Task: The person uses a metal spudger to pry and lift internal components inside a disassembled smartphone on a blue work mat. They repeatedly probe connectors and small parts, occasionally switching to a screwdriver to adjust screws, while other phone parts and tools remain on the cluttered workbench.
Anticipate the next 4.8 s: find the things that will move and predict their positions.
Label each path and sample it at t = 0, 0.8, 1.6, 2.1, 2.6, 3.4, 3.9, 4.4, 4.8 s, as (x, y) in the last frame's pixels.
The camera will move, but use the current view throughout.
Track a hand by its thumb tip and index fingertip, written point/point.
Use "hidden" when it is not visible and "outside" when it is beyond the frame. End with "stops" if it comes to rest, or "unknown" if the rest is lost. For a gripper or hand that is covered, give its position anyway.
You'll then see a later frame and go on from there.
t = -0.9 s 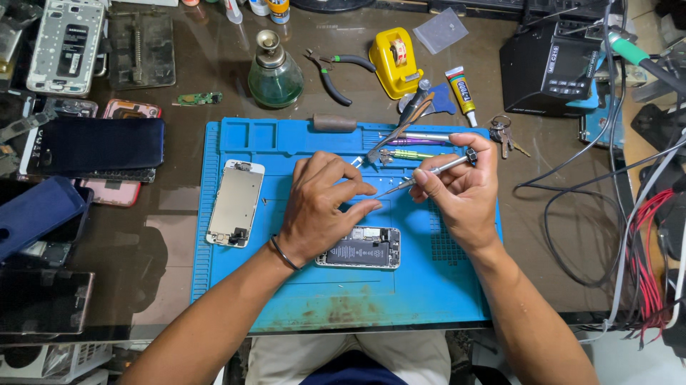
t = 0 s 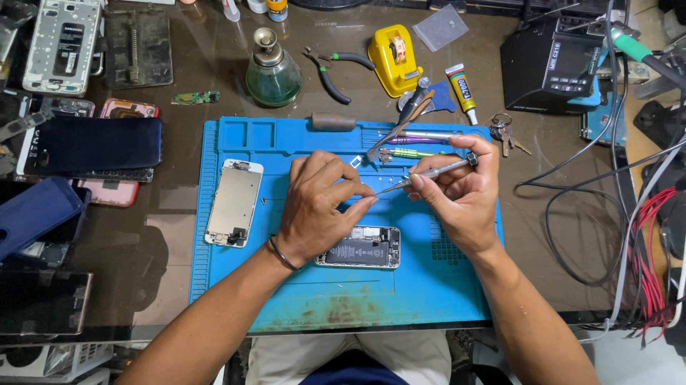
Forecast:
silver precision screwdriver: (431, 174) (434, 173) (411, 200) (411, 199) (400, 205) (418, 177) (385, 189) (381, 188) (403, 175)
left hand: (373, 195)/(369, 197) (355, 183)/(361, 180) (343, 230)/(344, 221) (341, 229)/(334, 220) (342, 229)/(336, 232) (331, 177)/(323, 178) (308, 187)/(306, 183) (321, 166)/(320, 169) (337, 188)/(337, 188)
right hand: (417, 178)/(453, 141) (423, 181)/(462, 141) (402, 211)/(430, 165) (399, 206)/(426, 169) (391, 211)/(417, 175) (410, 178)/(439, 168) (379, 197)/(398, 182) (376, 192)/(391, 178) (406, 180)/(430, 160)

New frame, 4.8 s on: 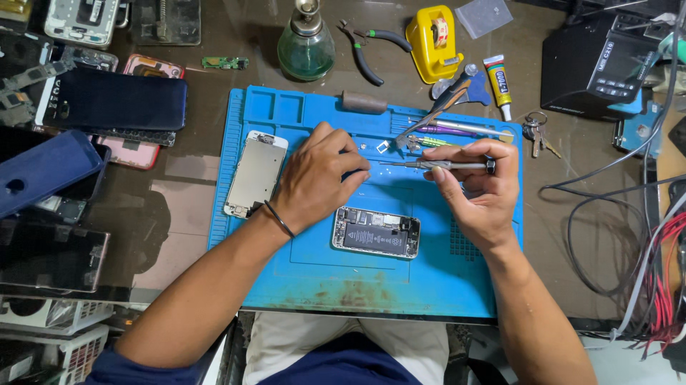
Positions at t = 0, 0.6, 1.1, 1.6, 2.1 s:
silver precision screwdriver: (437, 165) (434, 166) (434, 167) (432, 174) (451, 191)
left hand: (363, 171)/(363, 172) (369, 169)/(372, 162) (373, 169)/(372, 167) (374, 171)/(371, 169) (365, 194)/(367, 189)
right hand: (440, 171)/(469, 152) (438, 172)/(465, 151) (434, 174)/(462, 155) (428, 180)/(457, 164) (440, 197)/(475, 171)

